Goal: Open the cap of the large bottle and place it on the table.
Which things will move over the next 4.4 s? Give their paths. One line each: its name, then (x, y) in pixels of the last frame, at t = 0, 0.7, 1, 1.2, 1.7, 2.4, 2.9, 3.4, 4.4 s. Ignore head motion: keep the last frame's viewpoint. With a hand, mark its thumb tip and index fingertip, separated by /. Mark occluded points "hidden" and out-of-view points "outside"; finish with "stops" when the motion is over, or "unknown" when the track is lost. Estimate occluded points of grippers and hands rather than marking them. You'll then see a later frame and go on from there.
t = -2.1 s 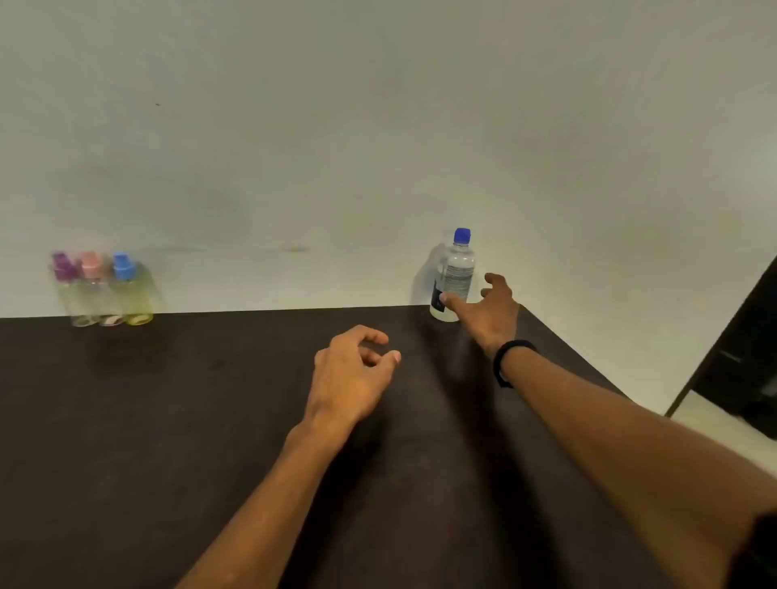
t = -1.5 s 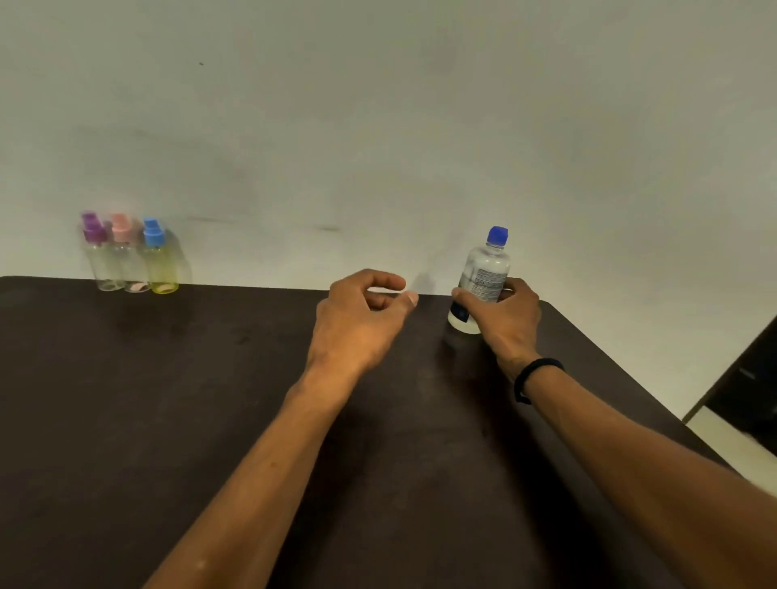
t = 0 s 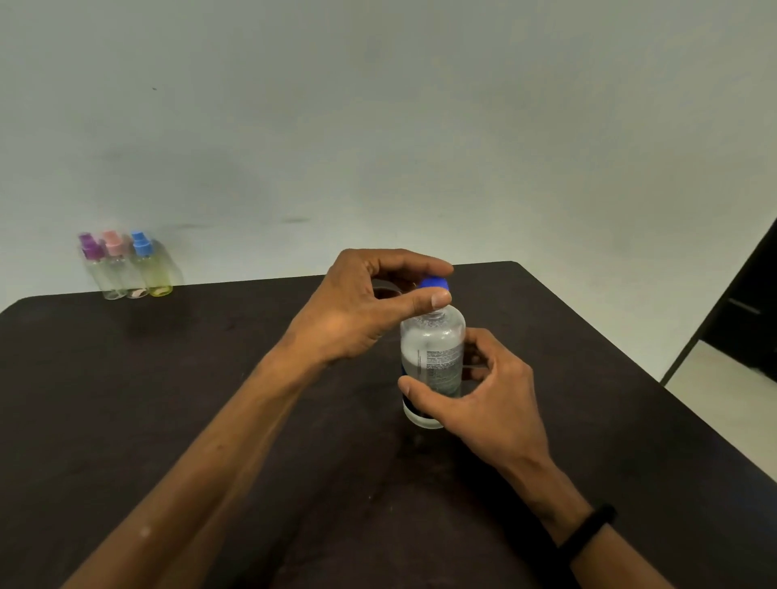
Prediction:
large clear bottle with blue label: (432, 362) (433, 362) (433, 362) (432, 361) (431, 363) (432, 364) (437, 354) (438, 351) (444, 349)
dark blue screw cap: (433, 285) (441, 290) (440, 289) (440, 293) (441, 290) (438, 290) (393, 262) (377, 371) (389, 383)
left hand: (442, 297)/(446, 270) (461, 306)/(454, 283) (460, 301)/(453, 259) (429, 296)/(449, 273) (451, 308)/(441, 281) (466, 304)/(442, 286) (406, 275)/(398, 246) (391, 375)/(383, 363) (394, 393)/(380, 345)
right hand: (403, 384)/(440, 333) (402, 381)/(439, 334) (402, 380)/(438, 335) (401, 379)/(438, 335) (401, 381)/(439, 334) (401, 378)/(440, 335) (406, 371)/(449, 331) (406, 369)/(448, 329) (415, 371)/(444, 330)

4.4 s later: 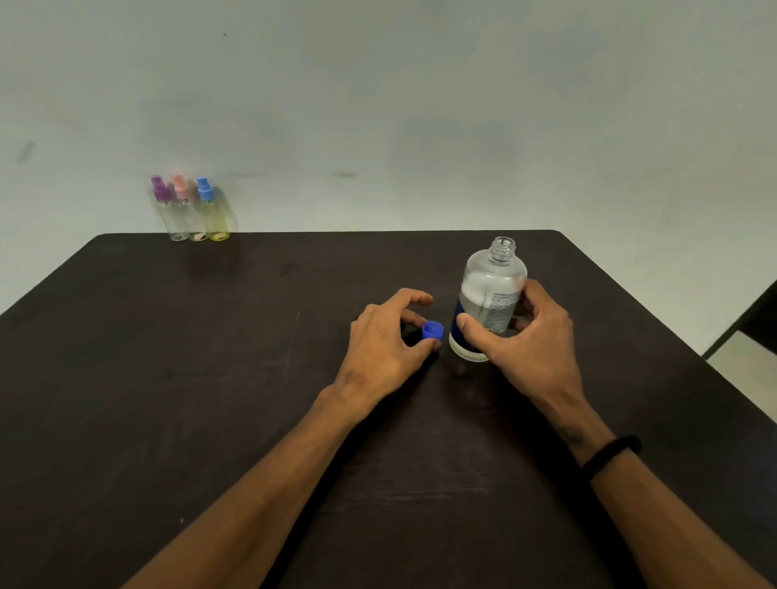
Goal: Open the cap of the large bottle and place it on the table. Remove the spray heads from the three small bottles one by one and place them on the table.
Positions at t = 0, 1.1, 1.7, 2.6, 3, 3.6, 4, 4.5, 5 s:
small yellow-tinted bottle: (214, 221) (214, 221) (217, 218) (281, 308) (317, 321) (323, 315) (324, 320) (332, 313) (341, 303)
light blue spray head: (205, 189) (205, 189) (211, 190) (272, 256) (304, 267) (305, 269) (305, 274) (307, 266) (314, 269)
left hand: (437, 339)/(426, 295) (215, 275)/(212, 266) (169, 260)/(156, 246) (259, 255)/(290, 253) (300, 273)/(326, 263) (293, 260)/(304, 255) (307, 275)/(315, 260) (318, 282)/(312, 254) (315, 273)/(308, 246)
right hand: (460, 319)/(490, 283) (227, 252)/(241, 243) (201, 220)/(229, 201) (273, 294)/(277, 290) (318, 310)/(297, 309) (313, 315)/(321, 290) (312, 320)/(319, 296) (316, 316)/(329, 288) (323, 313)/(339, 281)

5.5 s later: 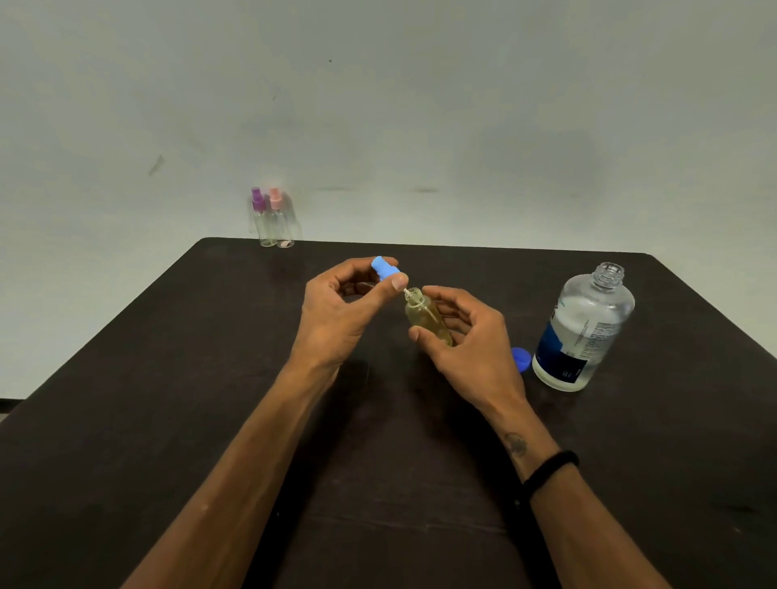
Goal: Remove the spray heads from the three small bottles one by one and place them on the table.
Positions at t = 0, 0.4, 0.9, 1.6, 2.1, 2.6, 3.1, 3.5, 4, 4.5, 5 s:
small yellow-tinted bottle: (427, 318) (438, 318) stops
light blue spray head: (386, 270) (345, 273) (382, 323) (386, 335) (376, 335) (413, 336) (393, 331) stops
left hand: (400, 279)/(391, 263) (354, 260)/(352, 260) (403, 306)/(380, 306) (406, 309)/(383, 306) (397, 323)/(369, 299) (415, 313)/(395, 305) (385, 294)/(375, 293) (386, 303)/(372, 287) (272, 274)/(265, 264) (244, 258)/(234, 253) (231, 260)/(220, 247)
right hand: (410, 333)/(424, 289) (422, 322)/(443, 294) (423, 330)/(451, 298) (414, 319)/(466, 262) (442, 284)/(487, 254) (468, 270)/(503, 253) (474, 271)/(503, 256) (475, 272)/(502, 256) (296, 244)/(307, 233) (273, 215)/(269, 177) (279, 203)/(285, 177)

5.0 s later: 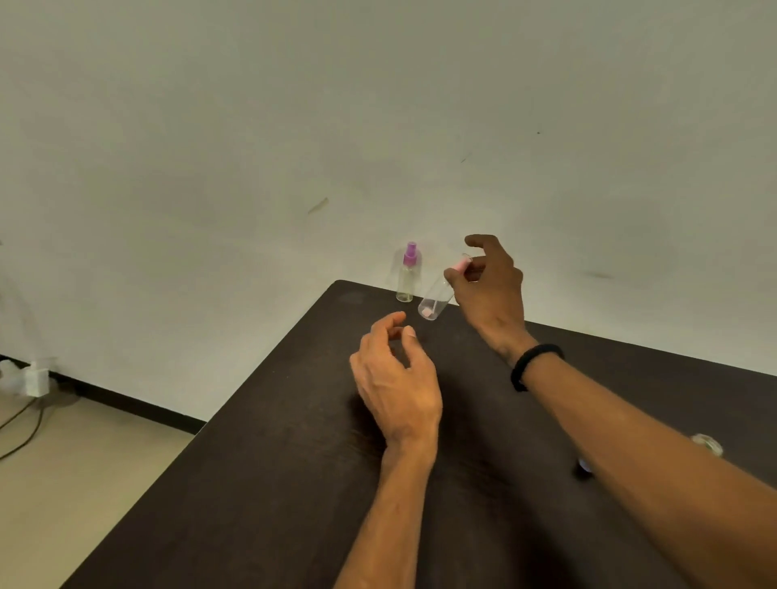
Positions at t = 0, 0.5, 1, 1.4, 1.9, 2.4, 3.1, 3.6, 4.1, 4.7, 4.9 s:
small clear bottle with pink sticker: (436, 298) (558, 441) (599, 510) (610, 515) (617, 502) (627, 496) (626, 494) (647, 498) (689, 529) (681, 510) (686, 514)
pink spray head: (460, 266) (565, 375) (624, 434) (637, 445) (644, 441) (657, 444) (600, 392) (552, 425) (577, 455) (590, 462) (601, 463)
left hand: (409, 327)/(398, 309) (564, 410)/(557, 389) (602, 437)/(613, 423) (638, 479)/(620, 431) (626, 463)/(619, 409) (642, 463)/(625, 410) (603, 406)/(564, 370) (548, 405)/(509, 411) (584, 439)/(546, 440) (578, 421)/(549, 428) (570, 408)/(546, 419)
right hand: (454, 268)/(466, 242) (569, 413)/(590, 384) (636, 532)/(605, 473) (633, 546)/(623, 477) (624, 527)/(630, 467) (630, 522)/(642, 458) (625, 524)/(639, 460) (641, 521)/(672, 463) (674, 555)/(719, 499) (668, 529)/(717, 469) (669, 527)/(725, 477)

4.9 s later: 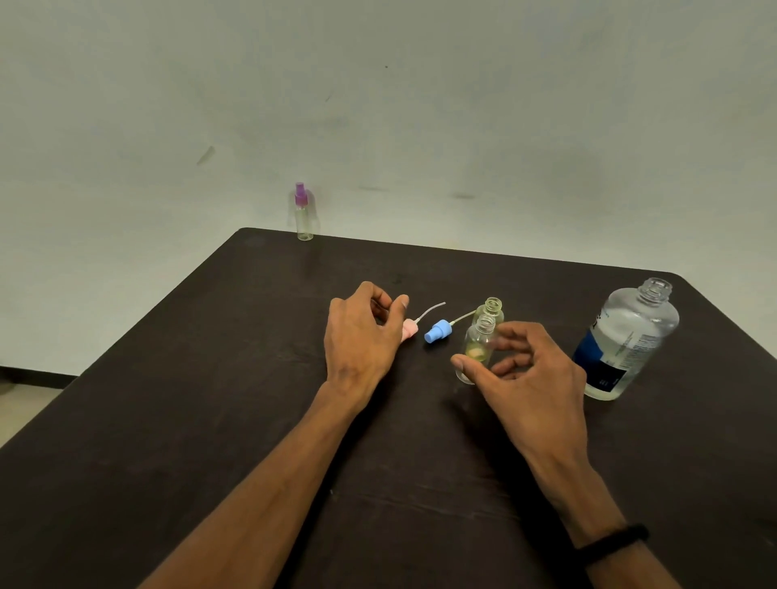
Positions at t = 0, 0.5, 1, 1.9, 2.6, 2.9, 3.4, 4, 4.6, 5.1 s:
small clear bottle: (303, 223) (303, 223) (303, 223) (302, 223) (372, 316) (390, 329) (386, 329) stops
purple spray head: (301, 194) (301, 194) (301, 194) (286, 196) (358, 270) (384, 281) (384, 275) (370, 282) stops
left hand: (405, 294)/(391, 306) (358, 273)/(360, 295) (298, 248)/(295, 254) (314, 221)/(295, 224) (380, 336)/(375, 313) (391, 351)/(393, 316) (376, 287)/(405, 284) (369, 297)/(390, 279) (364, 293)/(379, 280) (374, 291)/(380, 278)
right hand: (455, 358)/(498, 321) (478, 339)/(526, 334) (324, 326)/(362, 365) (330, 317)/(365, 355) (380, 314)/(415, 284) (379, 315)/(387, 305) (395, 306)/(369, 309) (383, 315)/(370, 311) (389, 312)/(383, 303) (380, 318)/(379, 306)

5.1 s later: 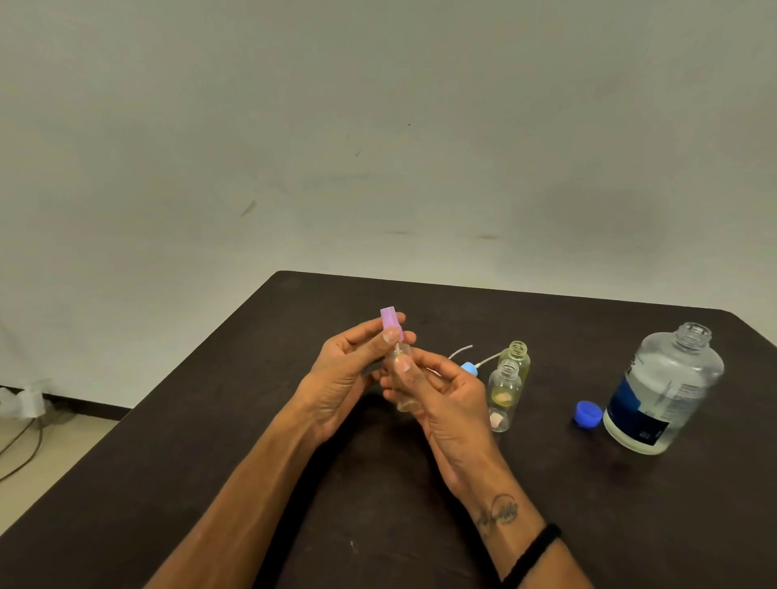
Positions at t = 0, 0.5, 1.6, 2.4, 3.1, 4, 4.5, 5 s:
small clear bottle: (403, 376) (409, 373) (401, 371) (397, 369) (408, 372) (431, 390) stops
purple spray head: (392, 324) (397, 323) (366, 308) (324, 313) (392, 343) (388, 355) stops
left hand: (396, 336)/(403, 322) (378, 322)/(403, 321) (374, 317)/(379, 304) (330, 306)/(335, 305) (391, 347)/(382, 346) (383, 324)/(366, 317) (367, 315)/(362, 320) (400, 377)/(406, 364)
right hand: (401, 363)/(401, 351) (400, 365)/(411, 350) (386, 372)/(421, 335) (382, 374)/(410, 341) (389, 371)/(414, 339) (413, 393)/(446, 351) (405, 403)/(445, 362) (501, 399)/(550, 367)

